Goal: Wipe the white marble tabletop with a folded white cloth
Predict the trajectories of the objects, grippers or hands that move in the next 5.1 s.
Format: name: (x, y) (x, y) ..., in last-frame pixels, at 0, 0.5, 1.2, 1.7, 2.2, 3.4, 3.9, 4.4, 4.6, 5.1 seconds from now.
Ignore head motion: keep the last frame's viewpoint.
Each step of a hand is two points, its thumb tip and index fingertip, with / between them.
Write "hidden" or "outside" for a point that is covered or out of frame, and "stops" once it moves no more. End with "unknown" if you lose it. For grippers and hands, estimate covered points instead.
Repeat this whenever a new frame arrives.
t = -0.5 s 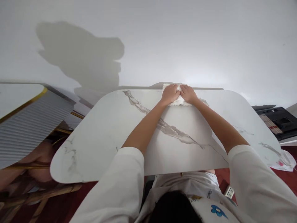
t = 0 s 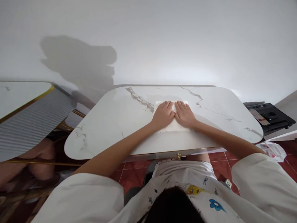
folded white cloth: (173, 116) (190, 142) (185, 95) (183, 90) (184, 97) (200, 127) (191, 93) (189, 90) (188, 93) (190, 118)
left hand: (172, 111)/(174, 104) (192, 134)/(189, 122) (184, 91)/(186, 89) (183, 85)/(184, 87) (184, 93)/(186, 89) (202, 121)/(200, 112) (189, 87)/(191, 87) (189, 85)/(189, 86) (188, 88)/(189, 87) (189, 113)/(190, 106)
right hand: (176, 112)/(175, 103) (196, 134)/(189, 122) (188, 91)/(185, 86) (186, 84)/(185, 87) (187, 93)/(185, 88) (204, 120)/(199, 111) (192, 87)/(189, 88) (191, 84)/(190, 87) (192, 87)/(189, 87) (193, 114)/(190, 105)

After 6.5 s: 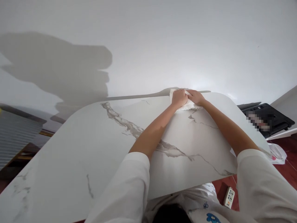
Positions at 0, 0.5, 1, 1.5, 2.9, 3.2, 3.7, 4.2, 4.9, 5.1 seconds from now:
folded white cloth: (186, 100) (185, 101) (193, 134) (218, 167) (193, 99) (197, 112) (213, 157) (226, 139) (198, 98) (199, 98)
left hand: (184, 94)/(186, 94) (186, 96)/(188, 95) (192, 129)/(193, 118) (218, 157)/(213, 139) (193, 93)/(195, 94) (197, 106)/(198, 104) (212, 150)/(210, 132) (229, 132)/(225, 120) (200, 93)/(200, 94) (200, 93)/(200, 94)
right hand: (187, 95)/(184, 92) (189, 97)/(186, 92) (196, 128)/(192, 117) (220, 157)/(212, 138) (196, 94)/(194, 92) (199, 107)/(196, 100) (214, 147)/(208, 131) (227, 130)/(222, 118) (201, 93)/(199, 93) (202, 92)/(199, 92)

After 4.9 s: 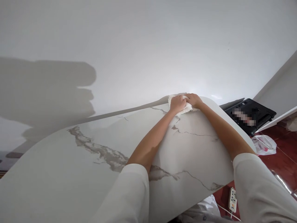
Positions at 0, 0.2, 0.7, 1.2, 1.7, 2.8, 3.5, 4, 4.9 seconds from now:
folded white cloth: (183, 105) (184, 104) (189, 120) (205, 169) (205, 129) (195, 108) (220, 160) (236, 143) (199, 101)
left hand: (184, 99)/(184, 100) (184, 99)/(184, 100) (189, 116)/(188, 109) (204, 162)/(199, 143) (206, 125)/(204, 115) (198, 105)/(196, 100) (224, 157)/(216, 138) (240, 140)/(230, 125) (200, 97)/(197, 95)
right hand: (185, 99)/(183, 98) (186, 98)/(183, 97) (190, 114)/(186, 106) (206, 159)/(198, 141) (206, 122)/(200, 113) (195, 103)/(193, 98) (221, 152)/(213, 135) (235, 135)/(226, 123) (201, 97)/(198, 93)

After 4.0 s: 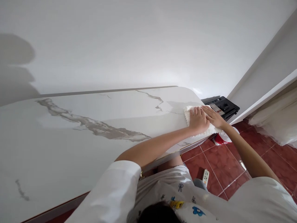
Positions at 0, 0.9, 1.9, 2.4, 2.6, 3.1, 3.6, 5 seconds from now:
folded white cloth: (204, 122) (180, 92) (87, 104) (33, 110) (14, 116) outside outside (52, 106)
left hand: (206, 118)/(201, 109) (181, 88)/(179, 86) (75, 92)/(80, 92) (14, 96)/(34, 99) outside/(16, 103) outside outside unknown
right hand: (204, 116)/(199, 108) (183, 88)/(181, 85) (84, 95)/(86, 96) (23, 100)/(29, 99) outside/(5, 101) outside outside (45, 95)/(56, 97)

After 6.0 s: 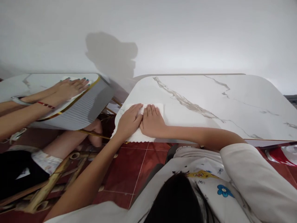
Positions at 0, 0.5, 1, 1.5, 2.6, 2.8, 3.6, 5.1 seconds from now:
folded white cloth: (140, 123) (160, 127) (165, 91) (165, 80) (155, 125) (167, 128) (178, 85) (167, 121)
left hand: (141, 113)/(145, 104) (160, 115)/(163, 106) (161, 81)/(165, 81) (163, 72)/(166, 75) (154, 114)/(157, 106) (166, 117)/(168, 109) (177, 77)/(178, 75) (167, 113)/(171, 104)
right hand: (141, 120)/(144, 107) (161, 123)/(161, 110) (164, 86)/(164, 80) (165, 74)/(166, 74) (155, 120)/(157, 108) (168, 124)/(168, 111) (179, 80)/(179, 74) (169, 116)/(172, 105)

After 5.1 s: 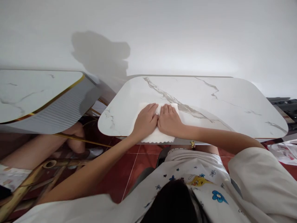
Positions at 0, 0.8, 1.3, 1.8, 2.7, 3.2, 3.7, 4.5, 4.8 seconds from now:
folded white cloth: (157, 123) (179, 112) (180, 83) (191, 82) (191, 126) (219, 124) (208, 88) (204, 83) (205, 94)
left hand: (156, 114)/(161, 105) (177, 103)/(181, 100) (179, 77)/(182, 76) (189, 74)/(189, 78) (191, 116)/(193, 107) (219, 117)/(221, 111) (208, 82)/(209, 82) (204, 78)/(205, 77) (206, 89)/(207, 86)
right hand: (159, 117)/(162, 106) (182, 106)/(180, 98) (183, 77)/(182, 78) (192, 74)/(190, 78) (195, 117)/(193, 107) (223, 117)/(217, 106) (211, 83)/(207, 80) (207, 78)/(203, 76) (208, 89)/(205, 84)

